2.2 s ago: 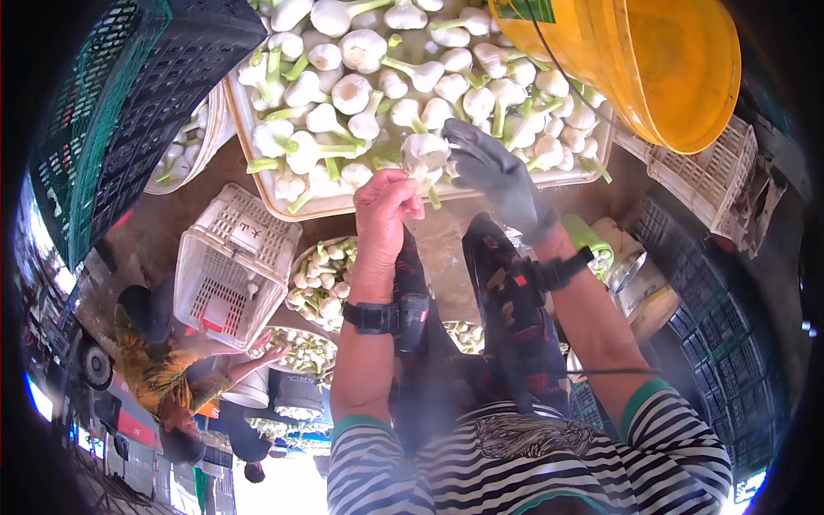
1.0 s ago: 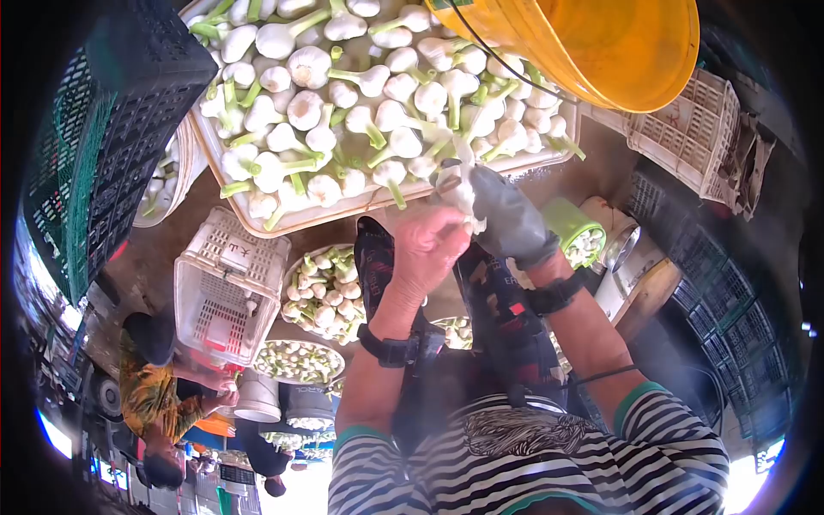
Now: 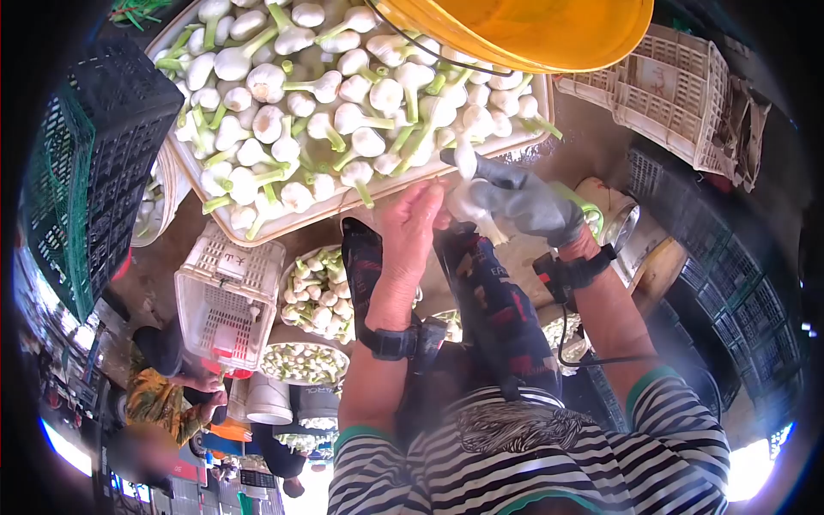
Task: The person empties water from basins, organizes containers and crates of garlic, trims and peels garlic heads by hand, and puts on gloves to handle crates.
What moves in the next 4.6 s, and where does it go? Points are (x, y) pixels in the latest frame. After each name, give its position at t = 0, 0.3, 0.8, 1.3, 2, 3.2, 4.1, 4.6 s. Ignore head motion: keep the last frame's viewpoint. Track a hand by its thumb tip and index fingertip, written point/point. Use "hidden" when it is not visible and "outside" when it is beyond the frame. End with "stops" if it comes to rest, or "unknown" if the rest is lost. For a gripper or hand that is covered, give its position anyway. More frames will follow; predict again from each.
white garlic head with green stem: (466, 202) (491, 206) (377, 136) hidden hidden hidden hidden hidden
strip of white garlic peel: hidden (449, 183) (337, 230) hidden hidden hidden hidden hidden
blue plaid cloth: hidden hidden hidden hidden (582, 28) (667, 183) (657, 168) (647, 68)
dark gray work glove with orange cuff: hidden hidden hidden hidden hidden hidden (597, 15) (620, 65)
left hand: (437, 189)/(445, 185) (461, 183)/(465, 189) (352, 231)/(356, 235) (325, 231)/(331, 235) (526, 186)/(517, 181) (576, 33)/(564, 30) (596, 13)/(588, 5) (617, 63)/(609, 51)
right hand: (482, 199)/(461, 176) (492, 215)/(476, 178) (379, 154)/(380, 118) (414, 180)/(407, 156) (598, 116)/(609, 100) (680, 175)/(677, 164) (682, 172)/(676, 163) (670, 77)/(655, 66)

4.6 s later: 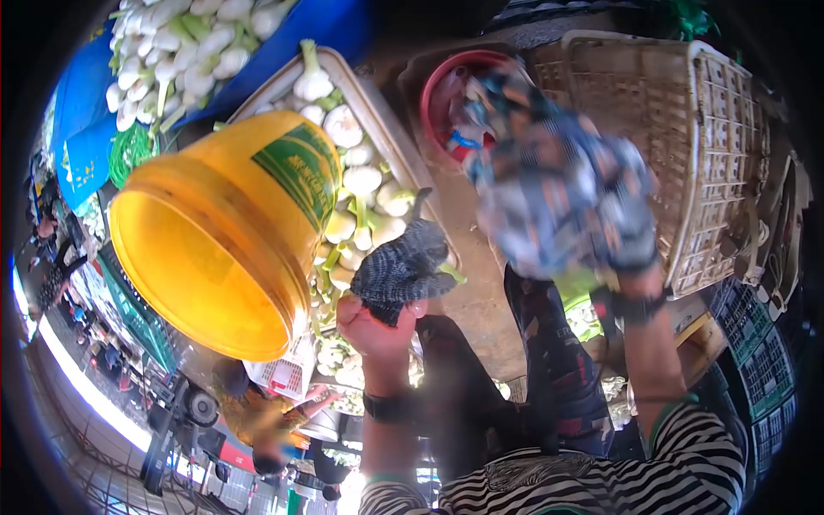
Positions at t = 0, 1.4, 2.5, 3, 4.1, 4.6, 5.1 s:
blue plaid cloth: (547, 180) (453, 269) stops
dark gray work glove with orange cuff: (402, 268) outside outside (246, 511) outside outside outside
left hand: (352, 301)/(387, 252) outside outside/(312, 506) (224, 474)/(208, 468) outside outside outside
right hand: (580, 192)/(565, 169) outside outside outside outside outside outside

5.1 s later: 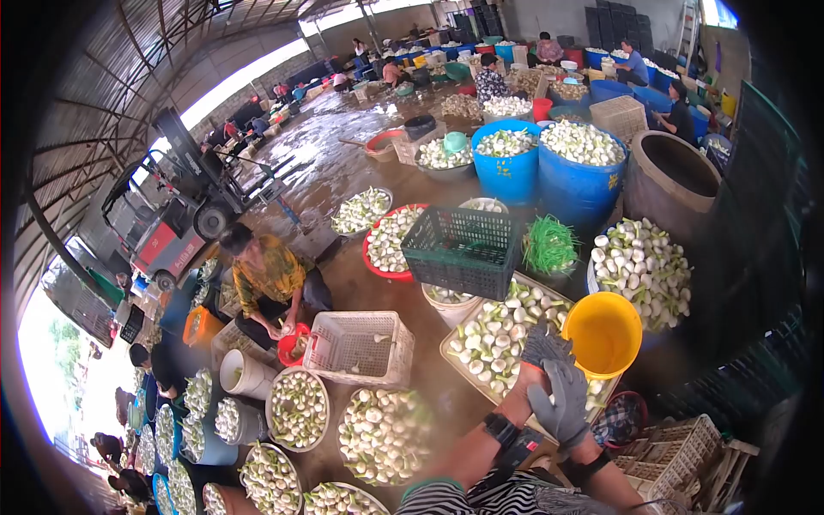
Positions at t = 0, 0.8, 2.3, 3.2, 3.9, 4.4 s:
dark gray work glove with orange cuff: (543, 349) (531, 361) (567, 357) (555, 378) (647, 330) (745, 333)
left hand: (546, 337)/(558, 339) (553, 375)/(550, 364) (577, 345)/(585, 339) (568, 396)/(563, 387) (666, 314)/(666, 318) (760, 306)/(764, 314)
right hand: (540, 388)/(547, 369) (554, 370)/(558, 357) (555, 382)/(555, 382) (560, 390)/(565, 386) (714, 366)/(713, 354) unknown

